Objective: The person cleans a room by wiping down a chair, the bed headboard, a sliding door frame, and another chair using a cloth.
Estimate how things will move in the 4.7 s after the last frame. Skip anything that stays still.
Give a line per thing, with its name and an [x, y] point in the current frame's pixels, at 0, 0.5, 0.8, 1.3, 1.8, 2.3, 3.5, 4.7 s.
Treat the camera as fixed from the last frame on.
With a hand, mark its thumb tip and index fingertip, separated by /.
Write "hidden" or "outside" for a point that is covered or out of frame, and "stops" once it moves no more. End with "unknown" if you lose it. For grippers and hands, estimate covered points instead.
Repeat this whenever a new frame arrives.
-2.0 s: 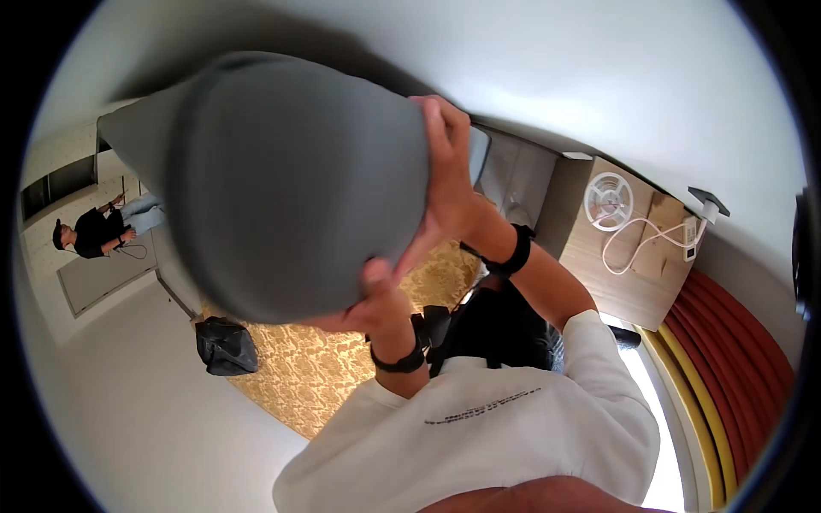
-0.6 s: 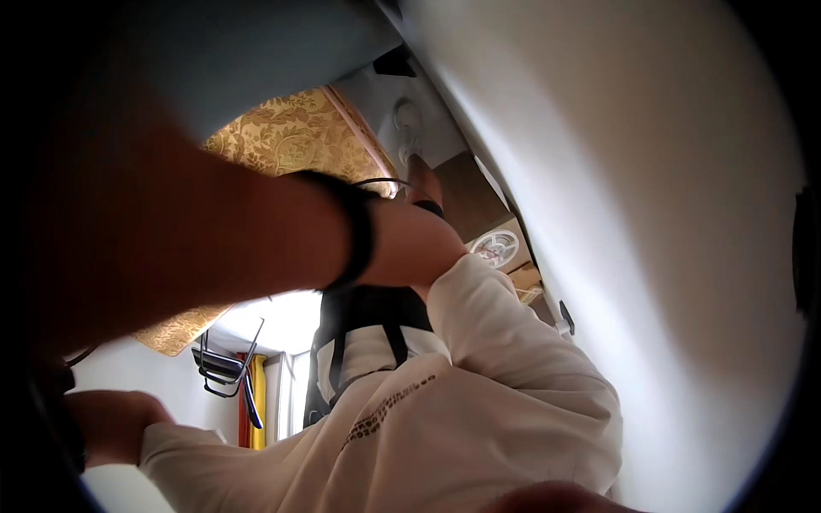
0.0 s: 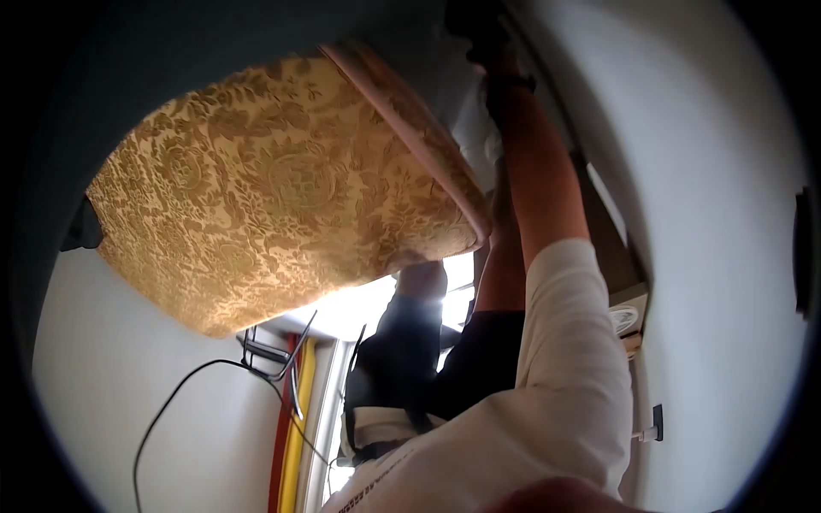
dark purple cloth: [472, 21] [484, 57] [493, 90] hidden hidden hidden hidden hidden
right hand: [466, 56]/[472, 44] [473, 57]/[480, 42] [489, 100]/[500, 99] unknown

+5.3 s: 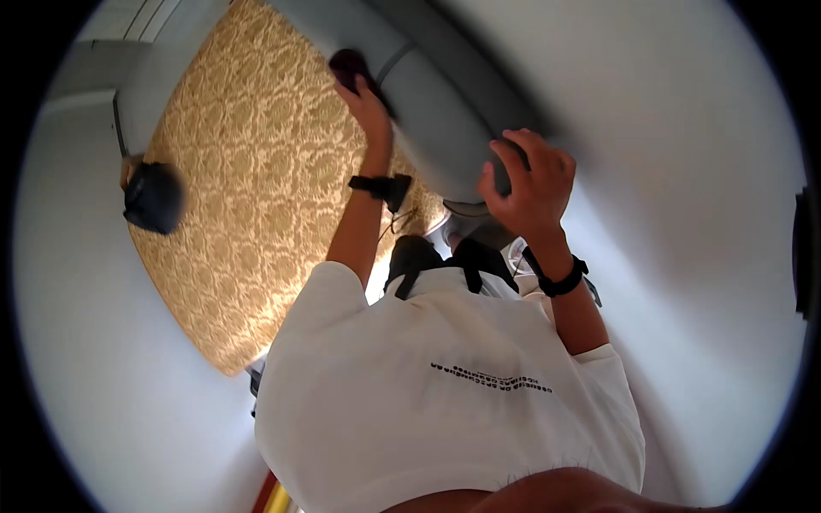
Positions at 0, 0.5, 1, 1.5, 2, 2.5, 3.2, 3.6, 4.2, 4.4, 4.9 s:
dark purple cloth: [350, 69] [412, 154] [329, 238] [323, 278] [345, 252] [362, 219] [279, 302] [300, 282] [277, 302] [283, 302] [308, 301]
left hand: [360, 74]/[340, 71] [414, 159]/[399, 147] [329, 246]/[331, 218] [326, 284]/[323, 271] [338, 290]/[336, 281] [367, 233]/[358, 227] [281, 325]/[271, 320] [319, 301]/[304, 296] [279, 313]/[267, 315] [289, 307]/[274, 305] [309, 311]/[306, 312]
right hand: [493, 165]/[500, 151] [486, 165]/[483, 145] [492, 153]/[492, 141] [330, 289]/[317, 264] [365, 250]/[367, 237] [361, 210]/[371, 215] [295, 306]/[281, 300] [310, 290]/[298, 280] [280, 305]/[274, 294] [281, 299]/[276, 296] [322, 300]/[311, 301]

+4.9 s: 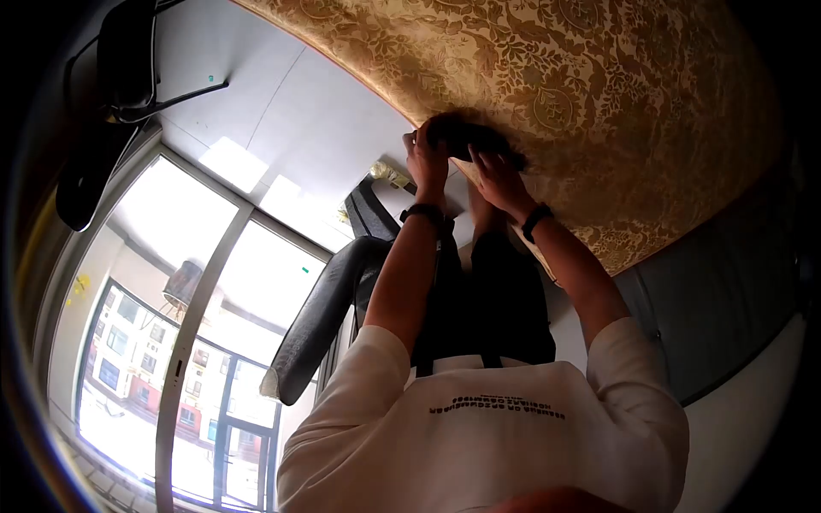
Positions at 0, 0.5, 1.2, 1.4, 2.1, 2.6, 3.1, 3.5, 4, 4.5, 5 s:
dark purple cloth: [467, 137] [434, 85] [529, 174] [512, 142] outside [344, 51] outside [141, 59] [55, 180] [62, 246] [87, 207]
left hand: [443, 140]/[430, 121] [418, 84]/[416, 59] [500, 190]/[497, 182] [458, 136]/[457, 129] [294, 31]/[290, 9] [326, 65]/[333, 56] outside [222, 88]/[223, 79] [53, 220]/[52, 217] [56, 249]/[56, 245] [92, 210]/[92, 203]
right hand: [482, 177]/[471, 147] [455, 125]/[451, 95] [526, 172]/[548, 158] [525, 140]/[550, 133] [311, 6]/outside [346, 70]/[352, 29] outside [276, 76]/[272, 75] [78, 163]/[66, 157] [63, 245]/[65, 238] [83, 223]/[80, 201]

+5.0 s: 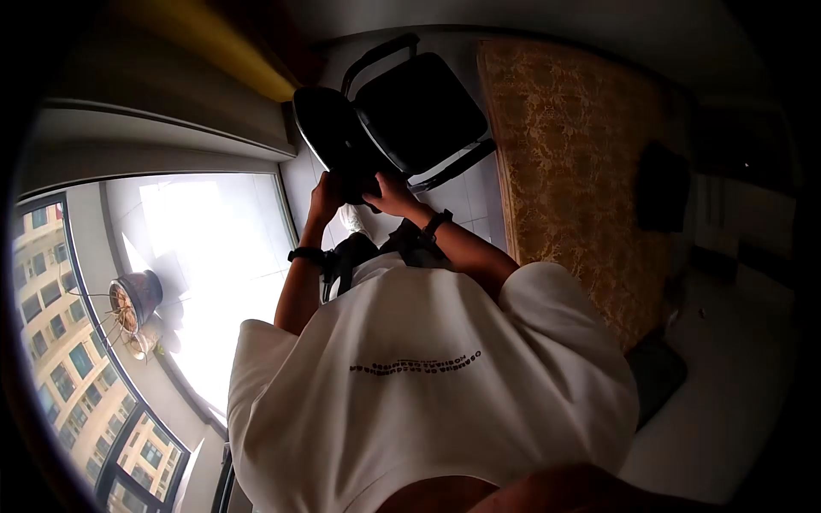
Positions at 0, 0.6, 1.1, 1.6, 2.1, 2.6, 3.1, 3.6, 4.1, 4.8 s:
dark purple cloth: [357, 183] [335, 162] [338, 175] [375, 191] [372, 182] [322, 91] [390, 165] [352, 124] [458, 166] [457, 166]
left hand: [340, 187]/[337, 179] [333, 150]/[328, 157] [339, 166]/[339, 156] [373, 192]/[378, 171] [356, 164]/[362, 165] [312, 86]/[313, 94] [324, 97]/[315, 89] stops
right hand: [363, 197]/[375, 176] [345, 192]/[356, 175] [348, 196]/[351, 174] [372, 188]/[377, 181] [403, 183]/[406, 186] [304, 102]/[321, 110] [382, 157]/[402, 157] [343, 148]/[354, 135] [458, 169]/[477, 157] [452, 167]/[473, 168]

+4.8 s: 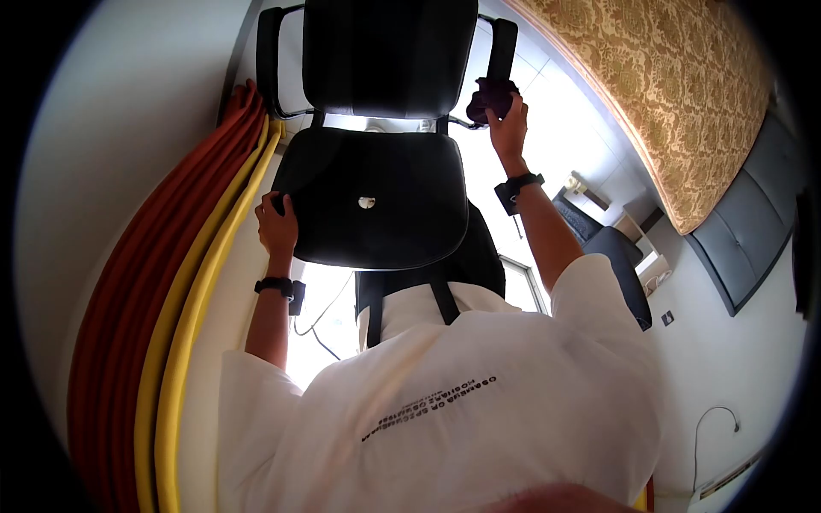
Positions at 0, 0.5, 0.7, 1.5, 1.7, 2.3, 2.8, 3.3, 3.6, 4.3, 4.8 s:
dark purple cloth: [491, 100] [492, 23] [495, 30] [399, 83] [293, 43] outside [274, 35] [276, 38] [280, 7] [460, 75] [501, 20]
left hand: [287, 196]/[275, 194] [285, 194]/[273, 192] [289, 193]/[276, 190] [390, 110]/[388, 80] [297, 60]/[271, 44] outside [281, 54]/[260, 38] [300, 47]/[266, 31] [295, 6]/[270, 5] [457, 95]/[449, 78] [503, 101]/[482, 74]
right hand: [487, 106]/[512, 88] [490, 10]/[511, 7] [489, 29]/[510, 22] [401, 84]/[415, 66] [464, 54]/[500, 33] [500, 51]/[514, 59] [500, 51]/[514, 61] [498, 49]/[511, 58] [499, 50]/[512, 59] [509, 61]/[516, 51] [498, 29]/[503, 8]

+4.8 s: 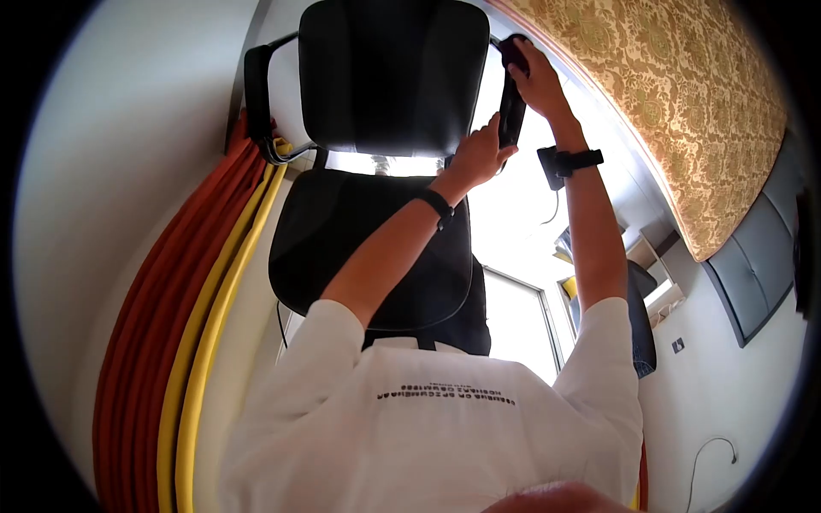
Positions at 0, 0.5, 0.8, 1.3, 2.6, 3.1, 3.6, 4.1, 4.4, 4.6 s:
dark purple cloth: [514, 54] [521, 108] [529, 86] [514, 376] [613, 398] [579, 401] [502, 430] [438, 496] [452, 449] [450, 471]
left hand: [514, 153]/[492, 118] [482, 168]/[488, 135] [444, 325]/[450, 274] [484, 371]/[517, 335] [609, 404]/[619, 403] [576, 405]/[586, 405] [522, 402]/[530, 403] [438, 484]/[441, 484] [454, 434]/[454, 439] [447, 457]/[447, 461]
right hand: [510, 64]/[516, 38] [516, 127]/[518, 100] [514, 119]/[516, 96] [506, 379]/[528, 361] [584, 397]/[576, 388] [561, 402]/[553, 394] [503, 435]/[501, 427] [430, 510]/[427, 506] [439, 463]/[442, 457] [437, 483]/[442, 477]

